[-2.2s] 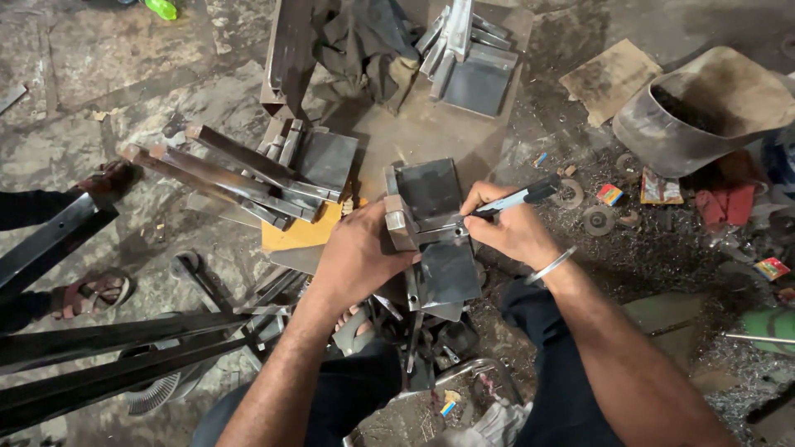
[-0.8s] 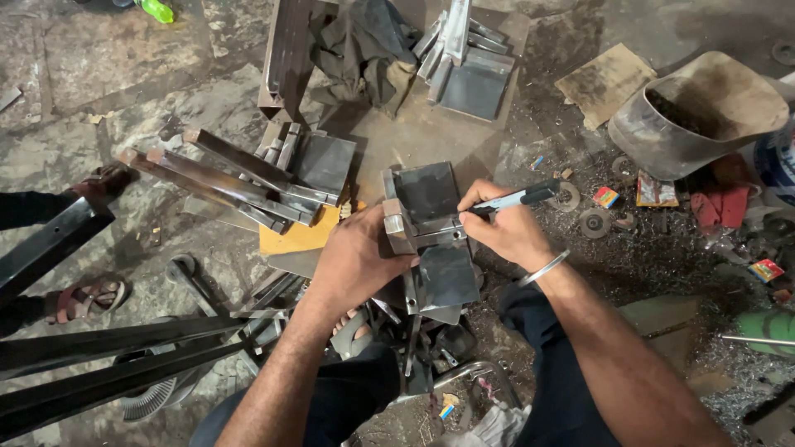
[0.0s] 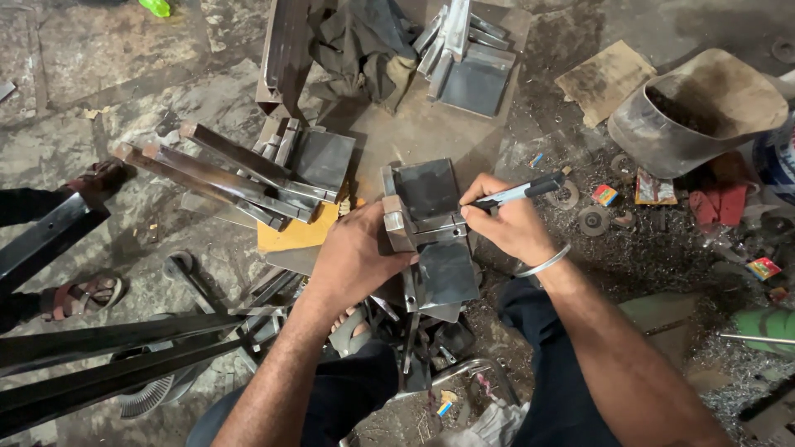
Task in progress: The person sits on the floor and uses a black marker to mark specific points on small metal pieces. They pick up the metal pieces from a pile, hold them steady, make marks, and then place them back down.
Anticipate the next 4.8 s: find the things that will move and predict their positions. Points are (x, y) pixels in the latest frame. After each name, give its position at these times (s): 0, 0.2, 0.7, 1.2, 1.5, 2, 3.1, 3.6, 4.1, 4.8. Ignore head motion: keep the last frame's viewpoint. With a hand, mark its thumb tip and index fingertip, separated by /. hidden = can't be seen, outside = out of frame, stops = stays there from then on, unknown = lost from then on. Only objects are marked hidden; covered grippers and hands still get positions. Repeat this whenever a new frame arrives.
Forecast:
black marker: (517, 192) (516, 193) (513, 196) (513, 195) (516, 195) (538, 215) hidden hidden hidden (445, 285)
steel plate bracket with long square post: (434, 258) (434, 257) (433, 257) (432, 256) (434, 258) (442, 265) (460, 226) (465, 179) (449, 257) (431, 267)
steel plate template with drilled edge bars: (425, 191) (425, 191) (425, 191) (425, 191) (425, 191) (425, 191) hidden hidden hidden (442, 214)
left hand: (413, 260)/(406, 206) (413, 261)/(405, 207) (412, 260)/(403, 206) (411, 258)/(405, 204) (413, 260)/(405, 208) (417, 264)/(400, 208) (452, 257)/(409, 257) (478, 176)/(445, 185) (431, 223)/(421, 220) (441, 280)/(410, 252)
right hand: (465, 212)/(469, 208) (463, 213)/(468, 209) (464, 216)/(469, 211) (465, 220)/(468, 215) (466, 216)/(470, 211) (498, 199)/(496, 177) (534, 147)/(529, 125) unknown

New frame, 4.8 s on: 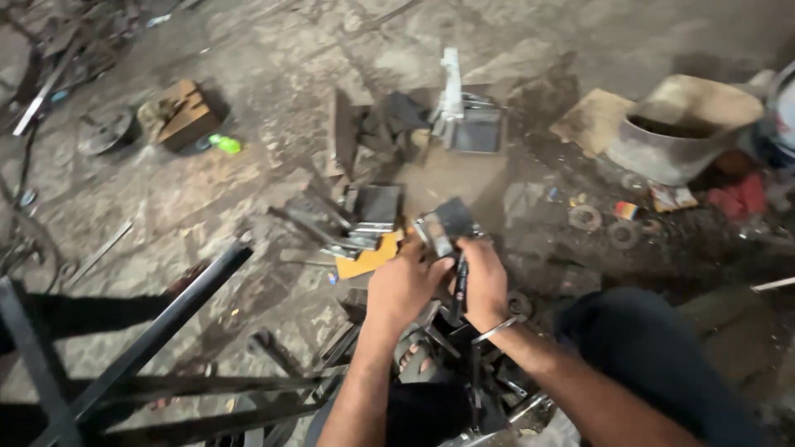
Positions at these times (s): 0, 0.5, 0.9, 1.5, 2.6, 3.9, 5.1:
black marker: (461, 281) (483, 264) (485, 270) (486, 270) (481, 272) (484, 277) (484, 264)
steel plate bracket with long square post: (447, 263) (459, 274) (456, 275) (456, 274) (446, 273) (450, 280) (450, 273)
left hand: (454, 264)/(430, 252) (442, 266)/(419, 280) (444, 260)/(422, 270) (445, 256)/(425, 266) (434, 263)/(415, 244) (443, 284)/(419, 274) (436, 271)/(420, 235)
right hand: (459, 264)/(463, 240) (472, 255)/(460, 234) (473, 255)/(461, 242) (475, 258)/(461, 242) (458, 261)/(453, 238) (466, 267)/(456, 245) (459, 261)/(458, 238)

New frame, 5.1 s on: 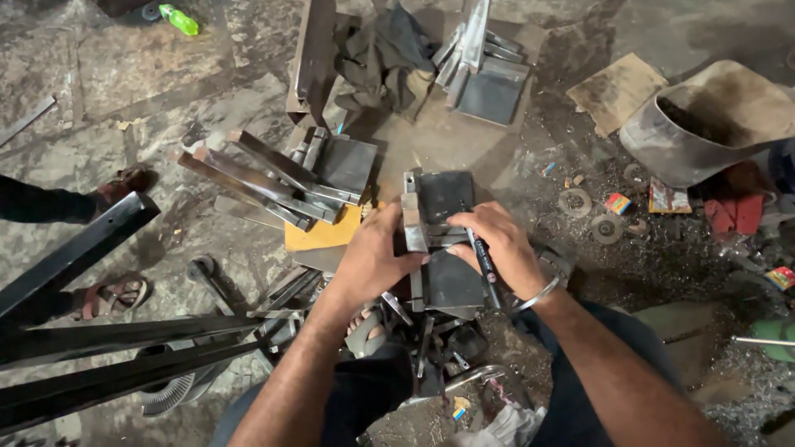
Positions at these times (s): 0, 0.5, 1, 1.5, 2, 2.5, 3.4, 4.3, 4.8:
black marker: (483, 258) (544, 225) (510, 244) (511, 250) (512, 257) (500, 259) (528, 219) stops
steel plate bracket with long square post: (440, 264) (442, 263) (449, 265) (477, 267) (451, 269) (445, 266) (439, 266) stops
left hand: (423, 261)/(408, 214) (423, 260)/(418, 214) (434, 260)/(421, 218) (457, 266)/(442, 219) (432, 271)/(419, 229) (427, 264)/(418, 215) (428, 263)/(410, 218) stops
right hand: (453, 249)/(456, 223) (495, 219)/(486, 205) (474, 223)/(470, 205) (571, 181)/(564, 168) (475, 262)/(470, 220) (471, 255)/(465, 219) (481, 236)/(482, 231) stops

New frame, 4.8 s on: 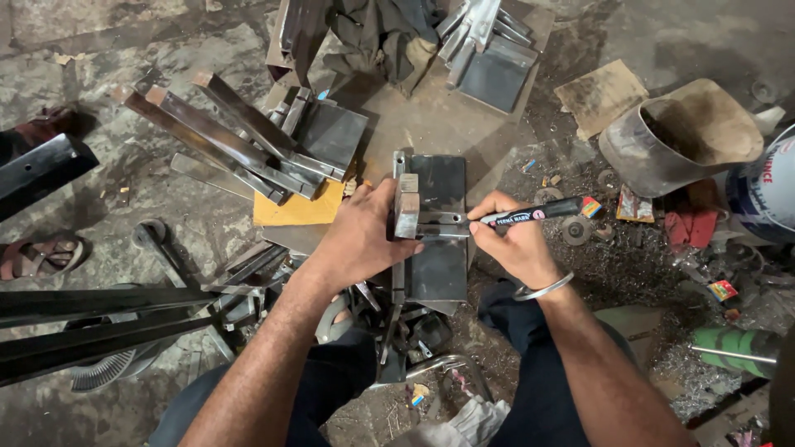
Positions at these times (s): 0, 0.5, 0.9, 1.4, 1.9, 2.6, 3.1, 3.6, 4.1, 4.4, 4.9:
black marker: (527, 214) (524, 213) (526, 214) (529, 213) (526, 215) (525, 210) (528, 210) (567, 194) (583, 241) (561, 254) (538, 250)
steel plate bracket with long square post: (429, 255) (428, 254) (427, 252) (425, 252) (426, 253) (425, 251) (427, 250) (428, 251) (448, 252) (448, 252) (449, 245)
left hand: (415, 249)/(406, 192) (416, 248)/(406, 189) (415, 248)/(405, 190) (415, 247)/(402, 191) (416, 248)/(404, 190) (413, 248)/(403, 189) (414, 247)/(402, 191) (415, 246)/(403, 176) (417, 222)/(399, 163) (447, 244)/(413, 169) (448, 226)/(409, 233)
right hand: (473, 228)/(474, 222) (471, 225)/(473, 220) (472, 228)/(474, 223) (474, 229)/(475, 222) (473, 232)/(475, 227) (471, 230)/(473, 225) (473, 225)/(476, 219) (527, 186)/(521, 167) (550, 227)/(553, 210) (533, 243)/(533, 229) (515, 239)/(530, 216)

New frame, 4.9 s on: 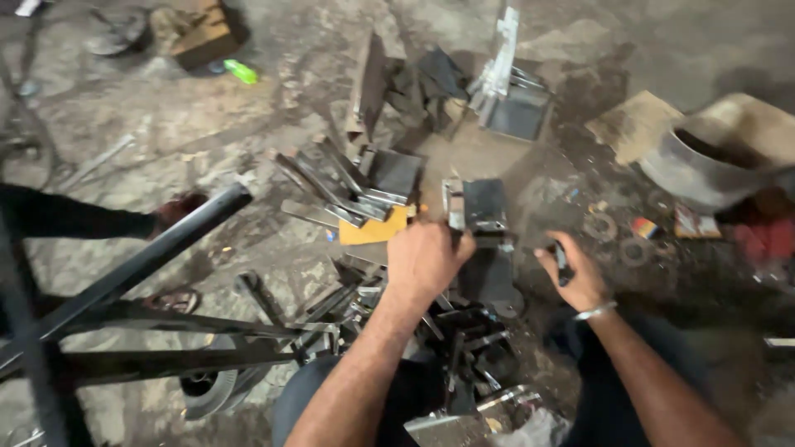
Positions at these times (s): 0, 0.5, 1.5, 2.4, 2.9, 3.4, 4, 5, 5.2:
black marker: (562, 262) (575, 263) (581, 269) (538, 75) hidden hidden (555, 243) (538, 248) (529, 244)
steel plate bracket with long square post: (477, 258) (416, 246) (416, 170) stops
steel plate bracket with long square post: (508, 103) (508, 103) (508, 103) (526, 124) (515, 160) (503, 194) (513, 259) (483, 256) (481, 253)
left hand: (467, 232)/(439, 243) (396, 205)/(374, 219) (404, 151)/(365, 134) (404, 161)/(410, 155) (465, 143)/(459, 151) (495, 196)/(478, 198) (520, 265)/(499, 248) (477, 235)/(434, 198) (480, 229)/(446, 188)
right hand: (539, 254)/(550, 234) (552, 255)/(560, 239) (558, 256)/(566, 238) (517, 70)/(538, 59) unknown

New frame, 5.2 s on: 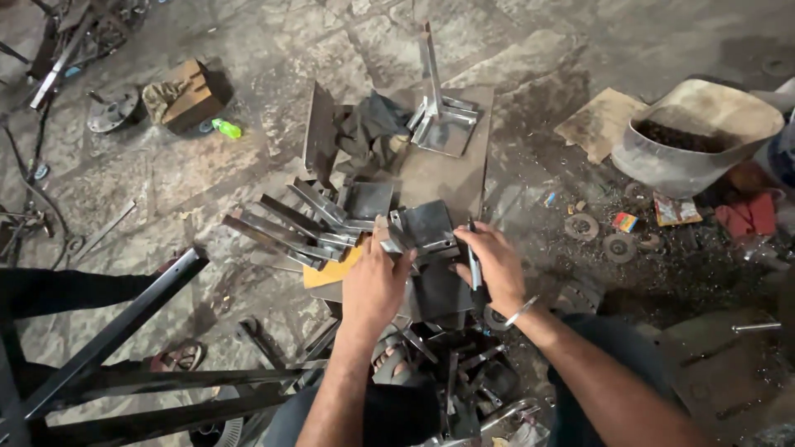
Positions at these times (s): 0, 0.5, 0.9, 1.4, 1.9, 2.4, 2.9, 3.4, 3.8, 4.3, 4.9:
black marker: (475, 258) (467, 260) (468, 263) (460, 257) (452, 265) stops
steel plate bracket with long square post: (429, 273) (417, 266) (412, 257) (399, 263) (405, 257) (398, 258) (400, 261) (410, 258) stops
steel plate template with drilled edge bars: (426, 226) (417, 219) (415, 216) (408, 219) (408, 213) (404, 214) (405, 215) stops
left hand: (414, 252)/(378, 217) (406, 256)/(392, 255) (407, 254)/(394, 253) (404, 256)/(389, 254) (409, 263)/(394, 250) (404, 255)/(390, 247) (404, 257)/(390, 250) (414, 264)/(397, 254) (414, 263)/(403, 258) (419, 266)/(390, 248) (421, 267)/(392, 246)
right hand: (457, 267)/(458, 231) (448, 257)/(448, 231) (449, 257)/(448, 229) (450, 259)/(442, 231) (442, 254)/(430, 232) (443, 255)/(427, 232) (443, 257)/(428, 234) (439, 258)/(430, 235) (438, 258)/(430, 234) (445, 258)/(430, 234) (439, 258)/(431, 234)

